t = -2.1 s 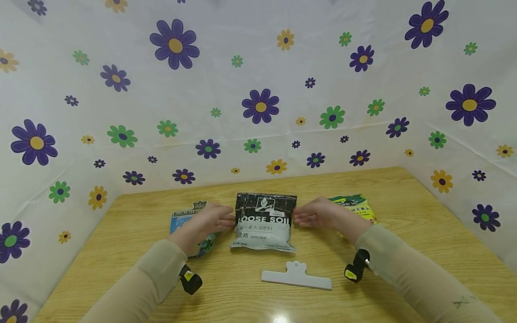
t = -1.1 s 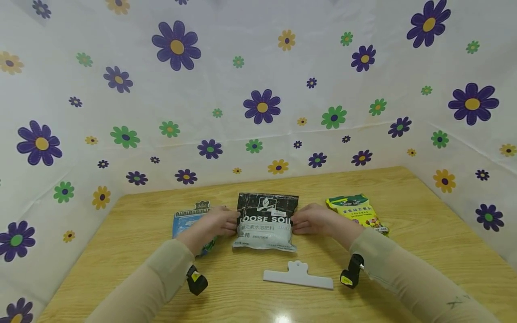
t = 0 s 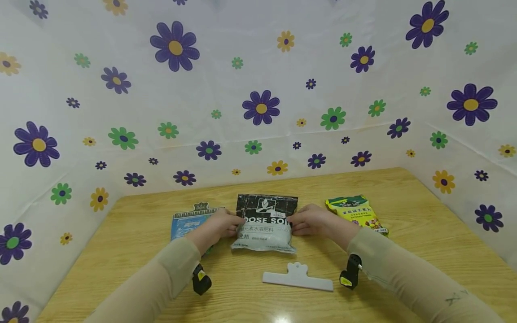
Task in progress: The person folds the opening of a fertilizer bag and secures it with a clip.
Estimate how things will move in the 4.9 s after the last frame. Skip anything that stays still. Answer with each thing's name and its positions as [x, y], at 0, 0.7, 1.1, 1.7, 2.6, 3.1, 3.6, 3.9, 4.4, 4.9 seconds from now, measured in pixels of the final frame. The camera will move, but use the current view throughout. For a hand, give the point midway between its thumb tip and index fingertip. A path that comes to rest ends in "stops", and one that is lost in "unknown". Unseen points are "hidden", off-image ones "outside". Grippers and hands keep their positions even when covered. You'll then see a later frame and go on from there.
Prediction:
right hand: [277, 216] [277, 217] [277, 217] [276, 217] [278, 216] [279, 215] [281, 210] [282, 209] stops

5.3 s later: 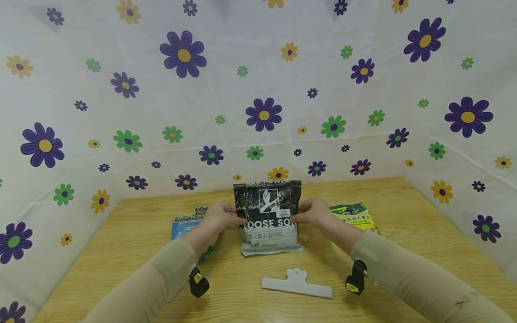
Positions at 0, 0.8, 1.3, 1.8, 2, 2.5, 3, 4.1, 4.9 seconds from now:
left hand: [235, 211] [237, 210] [237, 211] [237, 211] [237, 211] [236, 213] [233, 214] [229, 209] [227, 198]
right hand: [282, 211] [282, 211] [283, 212] [283, 211] [283, 212] [282, 213] [282, 214] [284, 208] [286, 195]

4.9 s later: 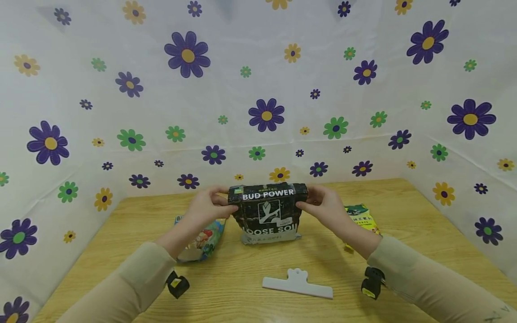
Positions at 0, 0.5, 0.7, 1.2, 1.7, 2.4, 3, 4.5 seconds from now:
left hand: [229, 198] [227, 188] [226, 186] [229, 190] [230, 188] [233, 192] stops

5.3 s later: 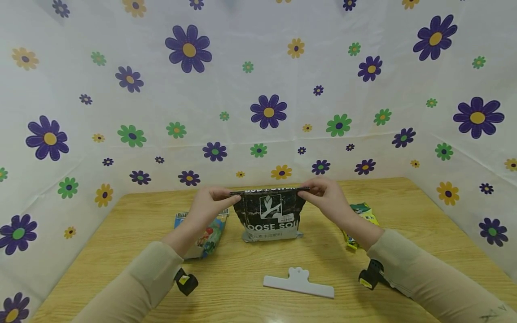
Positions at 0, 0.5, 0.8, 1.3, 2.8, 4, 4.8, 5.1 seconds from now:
right hand: [289, 190] [289, 191] [289, 191] [289, 191] [292, 192] [293, 202] [294, 215] [295, 221]

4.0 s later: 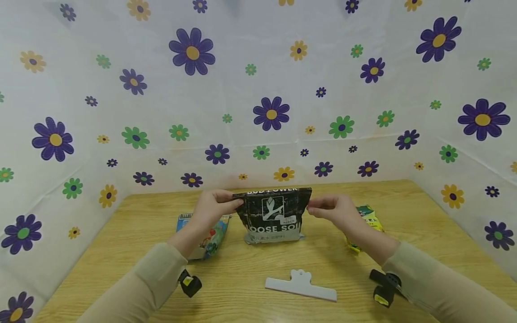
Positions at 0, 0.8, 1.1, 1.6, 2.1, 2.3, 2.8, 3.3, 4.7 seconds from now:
right hand: [296, 204] [296, 217] [297, 223] [298, 231] [297, 243] [296, 248] [293, 257] [294, 259] [292, 266]

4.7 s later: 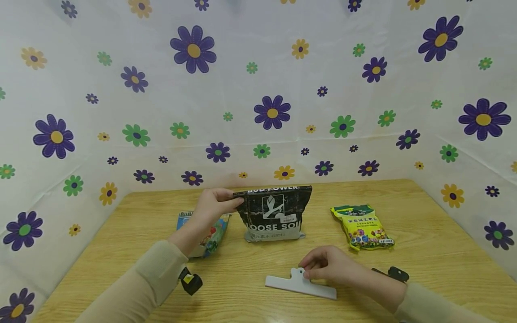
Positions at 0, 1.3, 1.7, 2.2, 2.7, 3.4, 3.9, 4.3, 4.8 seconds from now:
white plastic bag clip: [301, 284] [301, 284] [301, 284] [303, 282] [303, 281] [303, 278] [304, 276] stops
right hand: [292, 265] [291, 269] [291, 269] [292, 266] [291, 263] [289, 258] [290, 260] [290, 259] [289, 255]

